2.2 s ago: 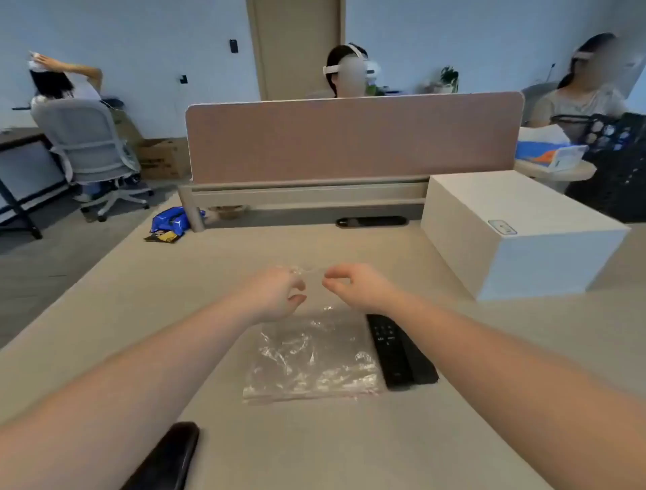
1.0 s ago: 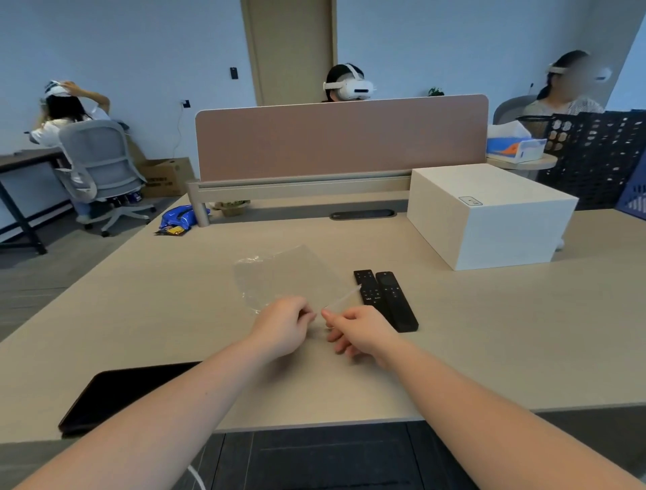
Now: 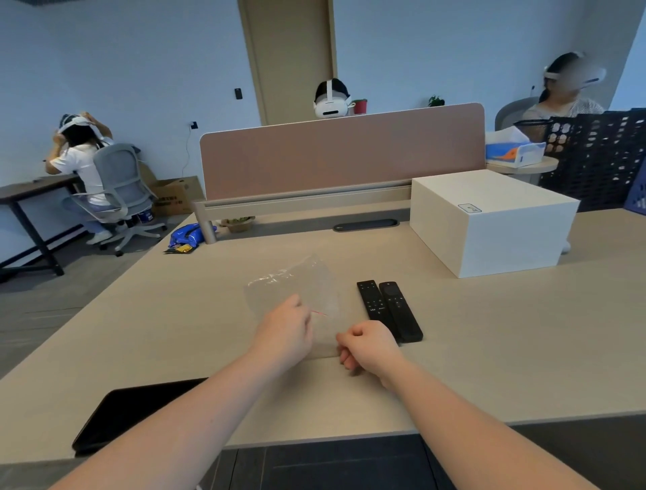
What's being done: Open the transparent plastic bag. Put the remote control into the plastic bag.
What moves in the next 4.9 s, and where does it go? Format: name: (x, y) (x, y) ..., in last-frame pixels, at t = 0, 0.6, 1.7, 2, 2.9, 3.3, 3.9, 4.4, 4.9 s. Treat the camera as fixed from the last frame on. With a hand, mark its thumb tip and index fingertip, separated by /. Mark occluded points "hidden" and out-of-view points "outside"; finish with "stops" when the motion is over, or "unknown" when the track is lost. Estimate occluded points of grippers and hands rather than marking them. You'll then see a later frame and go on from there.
transparent plastic zip bag: (295, 301) (299, 299) (297, 315) (300, 311) (294, 296) (311, 298) (310, 304) (312, 309) (315, 310)
black remote control: (374, 305) (374, 305) (372, 308) (382, 299) (334, 309) (313, 316) (290, 296) stops
left hand: (308, 318)/(305, 325) (249, 298)/(271, 279) (288, 330)/(304, 315) (285, 325)/(307, 299) (293, 307)/(310, 271) (312, 321)/(334, 288) (302, 324)/(324, 293) (306, 320)/(322, 285) (299, 337)/(320, 288)
right hand: (340, 335)/(338, 352) (350, 337)/(341, 347) (384, 326)/(391, 320) (399, 311)/(399, 303) (345, 315)/(346, 300) (325, 335)/(341, 339) (312, 346)/(307, 336) (397, 325)/(408, 298) (422, 322)/(425, 308)

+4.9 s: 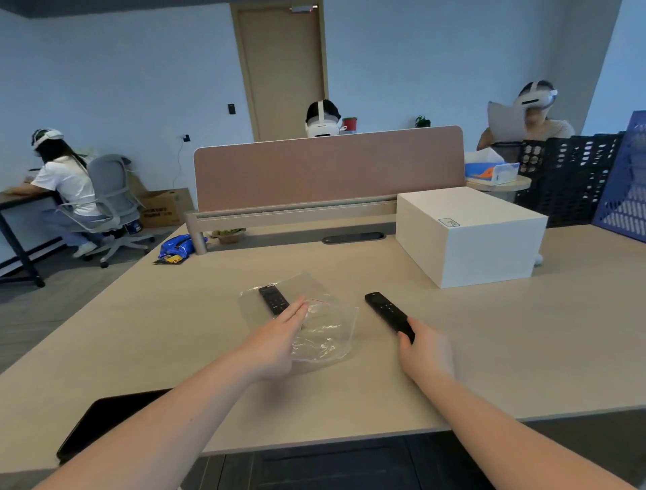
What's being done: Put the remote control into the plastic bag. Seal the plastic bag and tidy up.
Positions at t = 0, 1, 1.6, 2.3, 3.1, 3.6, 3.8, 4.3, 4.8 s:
transparent plastic zip bag: (303, 318) (302, 316) (296, 314) stops
black remote control: (391, 314) (333, 320) (302, 308) (291, 294) (287, 295) stops
left hand: (287, 345)/(308, 297) (290, 335)/(305, 281) (282, 341)/(301, 290) (293, 346)/(308, 309) (281, 338)/(282, 330) (276, 345)/(275, 349) stops
right hand: (404, 330)/(408, 317) (340, 329)/(342, 319) (323, 328)/(319, 328) (323, 333)/(315, 325) (322, 347)/(308, 306) (308, 352)/(309, 342) (295, 358)/(295, 347) (287, 354)/(290, 355) (283, 349)/(287, 356)

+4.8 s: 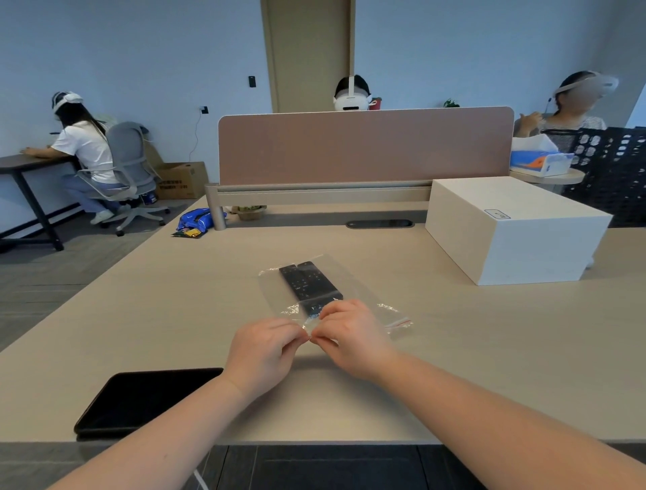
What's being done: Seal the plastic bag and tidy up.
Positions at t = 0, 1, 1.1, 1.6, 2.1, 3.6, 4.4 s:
transparent plastic zip bag: (324, 297) (322, 299) (322, 298) (325, 302) (329, 310) (412, 255) (406, 259)
black remote control: (302, 289) (303, 290) (303, 289) (306, 291) (307, 291) (400, 241) (400, 242)
black remote control: (321, 285) (322, 285) (321, 285) (325, 287) (327, 286) (416, 240) (414, 241)
left hand: (305, 333)/(304, 341) (298, 342)/(296, 351) (296, 341)/(292, 353) (293, 353)/(287, 362) (306, 322)/(285, 340) (406, 262)/(395, 256) (377, 278)/(366, 273)
right hand: (313, 339)/(315, 345) (373, 331)/(381, 342) (388, 336)/(393, 341) (407, 329)/(407, 330) (409, 318)/(390, 303) (459, 265)/(450, 254) (448, 279)/(450, 282)

